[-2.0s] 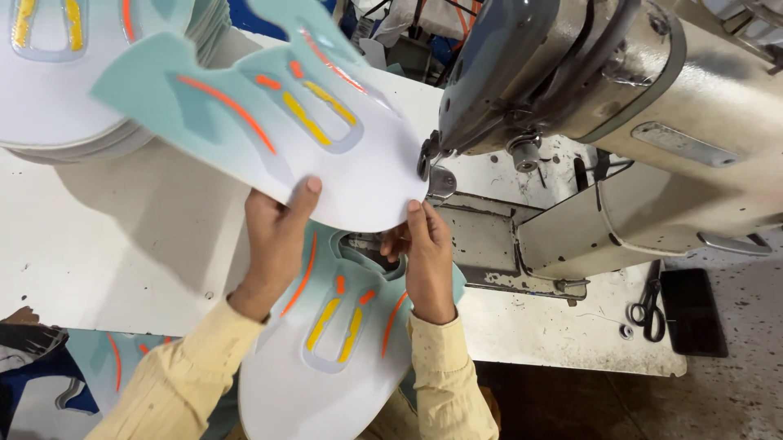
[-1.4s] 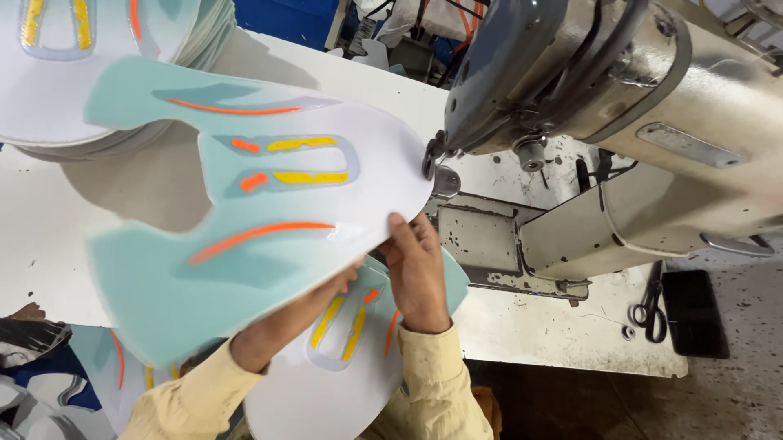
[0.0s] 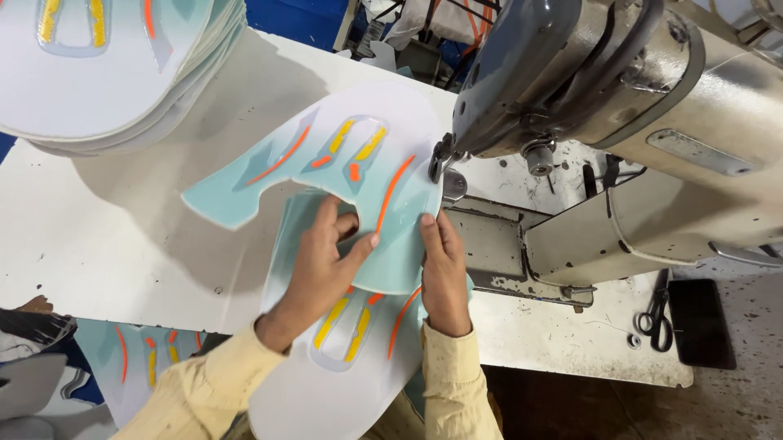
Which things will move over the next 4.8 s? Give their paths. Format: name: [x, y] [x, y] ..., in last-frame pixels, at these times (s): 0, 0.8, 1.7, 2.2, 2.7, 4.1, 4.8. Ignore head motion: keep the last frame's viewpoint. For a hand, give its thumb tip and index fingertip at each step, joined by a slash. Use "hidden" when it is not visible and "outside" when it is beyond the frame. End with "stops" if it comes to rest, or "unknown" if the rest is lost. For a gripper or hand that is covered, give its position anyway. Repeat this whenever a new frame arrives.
teal and white shoe upper: [349, 165] [376, 116] [353, 137] [353, 137] [353, 137] [353, 137] [395, 98]
teal and white shoe upper: [343, 336] [343, 336] [343, 336] [331, 329] [310, 309] [318, 283] [324, 284]
left hand: [376, 235]/[357, 184] [399, 158]/[375, 114] [341, 205]/[336, 172] [300, 348]/[256, 291] [277, 387]/[272, 340] [283, 345]/[274, 320] [298, 343]/[293, 320]
right hand: [427, 216]/[412, 201] [443, 200]/[419, 209] [491, 275]/[508, 252] [444, 321]/[447, 293] [434, 222]/[417, 219] [655, 248]/[708, 248] [406, 177]/[400, 155]

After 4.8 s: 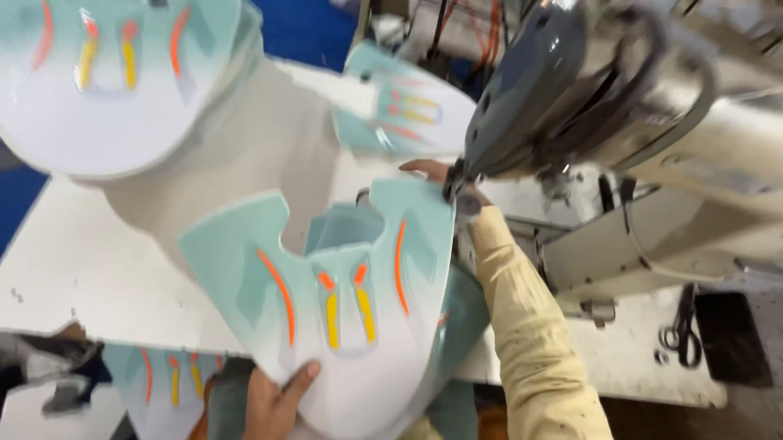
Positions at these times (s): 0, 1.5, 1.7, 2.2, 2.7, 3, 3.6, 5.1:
teal and white shoe upper: [406, 110] [382, 99] stops
teal and white shoe upper: [343, 306] [344, 183] [350, 168] [349, 134] [302, 144] [279, 176] [337, 255] [374, 131]
left hand: [315, 359]/[308, 335] [308, 222]/[302, 198] [314, 205]/[308, 179] [324, 166]/[311, 142] [323, 210]/[319, 194] [343, 246]/[345, 230] [339, 368]/[327, 283] [395, 187]/[367, 136]
right hand: [417, 187]/[410, 165] [413, 263]/[399, 247] [413, 257]/[392, 255] [419, 228]/[401, 224] [430, 216]/[405, 224] [402, 229]/[392, 226] [439, 224]/[423, 212] [440, 216]/[414, 225]

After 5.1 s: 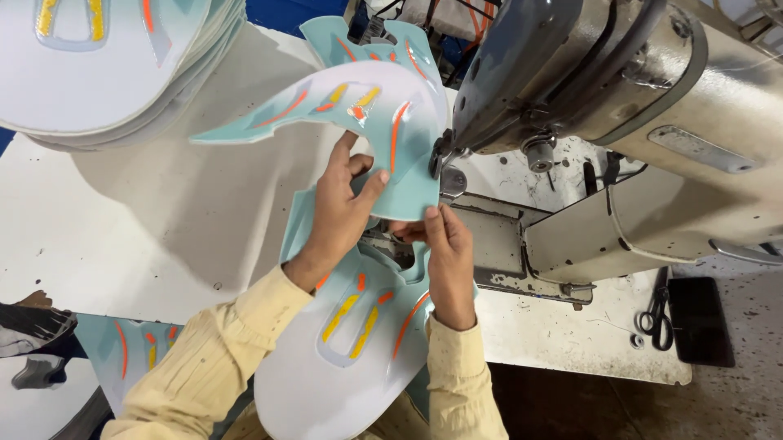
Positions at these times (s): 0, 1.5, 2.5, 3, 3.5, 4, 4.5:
teal and white shoe upper: [367, 116] [354, 127] [354, 127] [354, 127] [354, 127] [373, 109] hidden
teal and white shoe upper: [349, 324] [350, 332] [322, 297] [323, 278] [321, 285] [329, 287] [327, 270]
left hand: [387, 175]/[360, 123] [302, 353]/[266, 298] [290, 357]/[278, 329] [293, 333]/[288, 305] [293, 339]/[287, 316] [309, 338]/[303, 319] [299, 327]/[294, 313]
right hand: [432, 206]/[406, 215] [473, 326]/[471, 297] [434, 190]/[415, 212] [677, 249]/[701, 239] [642, 218]/[650, 208] [429, 147]/[425, 115] [425, 273]/[412, 268]

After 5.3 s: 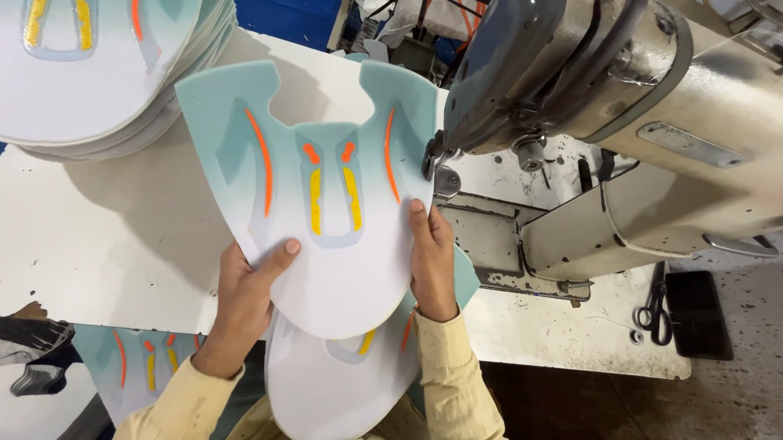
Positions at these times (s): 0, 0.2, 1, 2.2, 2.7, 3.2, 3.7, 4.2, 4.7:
teal and white shoe upper: [328, 196] [331, 175] [325, 115] [322, 245] [325, 210] [340, 162] [352, 125] [371, 120] [341, 137]
left hand: [295, 244]/[291, 217] [300, 222]/[296, 194] [315, 162]/[310, 148] [319, 354]/[307, 280] [354, 296]/[326, 230] [369, 235]/[344, 178] [381, 183]/[351, 129] [388, 153]/[360, 112] [329, 301]/[286, 250]
right hand: [415, 202]/[397, 205] [411, 232]/[399, 215] [414, 205]/[393, 213] [422, 217]/[409, 200] [422, 212]/[404, 201] [423, 210]/[405, 198] [427, 206]/[402, 204] [655, 222]/[702, 234] [483, 299]/[500, 277]

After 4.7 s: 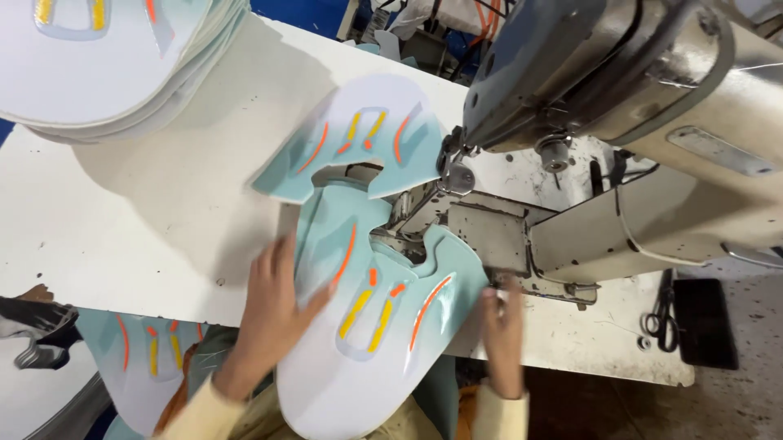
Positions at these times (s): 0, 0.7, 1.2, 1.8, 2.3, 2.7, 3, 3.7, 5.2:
teal and white shoe upper: [365, 134] [365, 134] [365, 134] [365, 134] [365, 134] [376, 70] [406, 49] stops
teal and white shoe upper: [365, 315] [331, 298] [312, 289] [323, 254] [319, 274] [322, 261] [329, 263] [328, 213] [305, 98]
left hand: [332, 286]/[289, 233] [294, 365]/[287, 336] [284, 364]/[274, 327] [289, 315]/[286, 291] [292, 333]/[286, 309] [301, 320]/[301, 304] [307, 320]/[302, 306] [280, 254]/[285, 238] [321, 167]/[318, 161]
right hand: [487, 290]/[505, 269] [444, 238]/[431, 218] [428, 187]/[413, 194] [677, 237]/[709, 227] [619, 209]/[630, 189] [426, 140]/[422, 117] [464, 141]/[455, 142] [411, 227]/[402, 211] [427, 193]/[402, 199]

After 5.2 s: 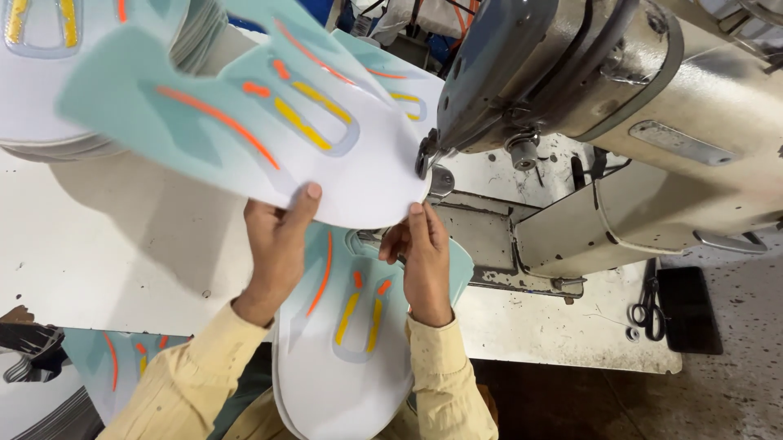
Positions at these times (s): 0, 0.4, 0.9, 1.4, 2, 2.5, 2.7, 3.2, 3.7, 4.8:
teal and white shoe upper: [294, 120] [269, 180] [322, 233] [334, 193] [351, 149] [372, 120] [372, 113] [347, 133] stops
teal and white shoe upper: [355, 320] [355, 320] [355, 320] [355, 320] [355, 320] [355, 320] [355, 320] [355, 320] [353, 319] [311, 326]
left hand: [312, 185]/[310, 179] [339, 256]/[340, 247] [332, 355]/[321, 288] [359, 291]/[333, 232] [371, 215]/[344, 163] [384, 166]/[361, 123] [381, 152]/[355, 108] [326, 259]/[293, 213] [334, 382]/[308, 322] [278, 392]/[263, 346]
right hand: [418, 204]/[394, 211] [381, 225]/[370, 213] [420, 209]/[402, 196] [421, 209]/[404, 197] [417, 211]/[400, 203] [448, 218]/[440, 205] [683, 224]/[721, 196] [542, 298]/[554, 269] [424, 332]/[436, 300] [433, 218]/[411, 216]

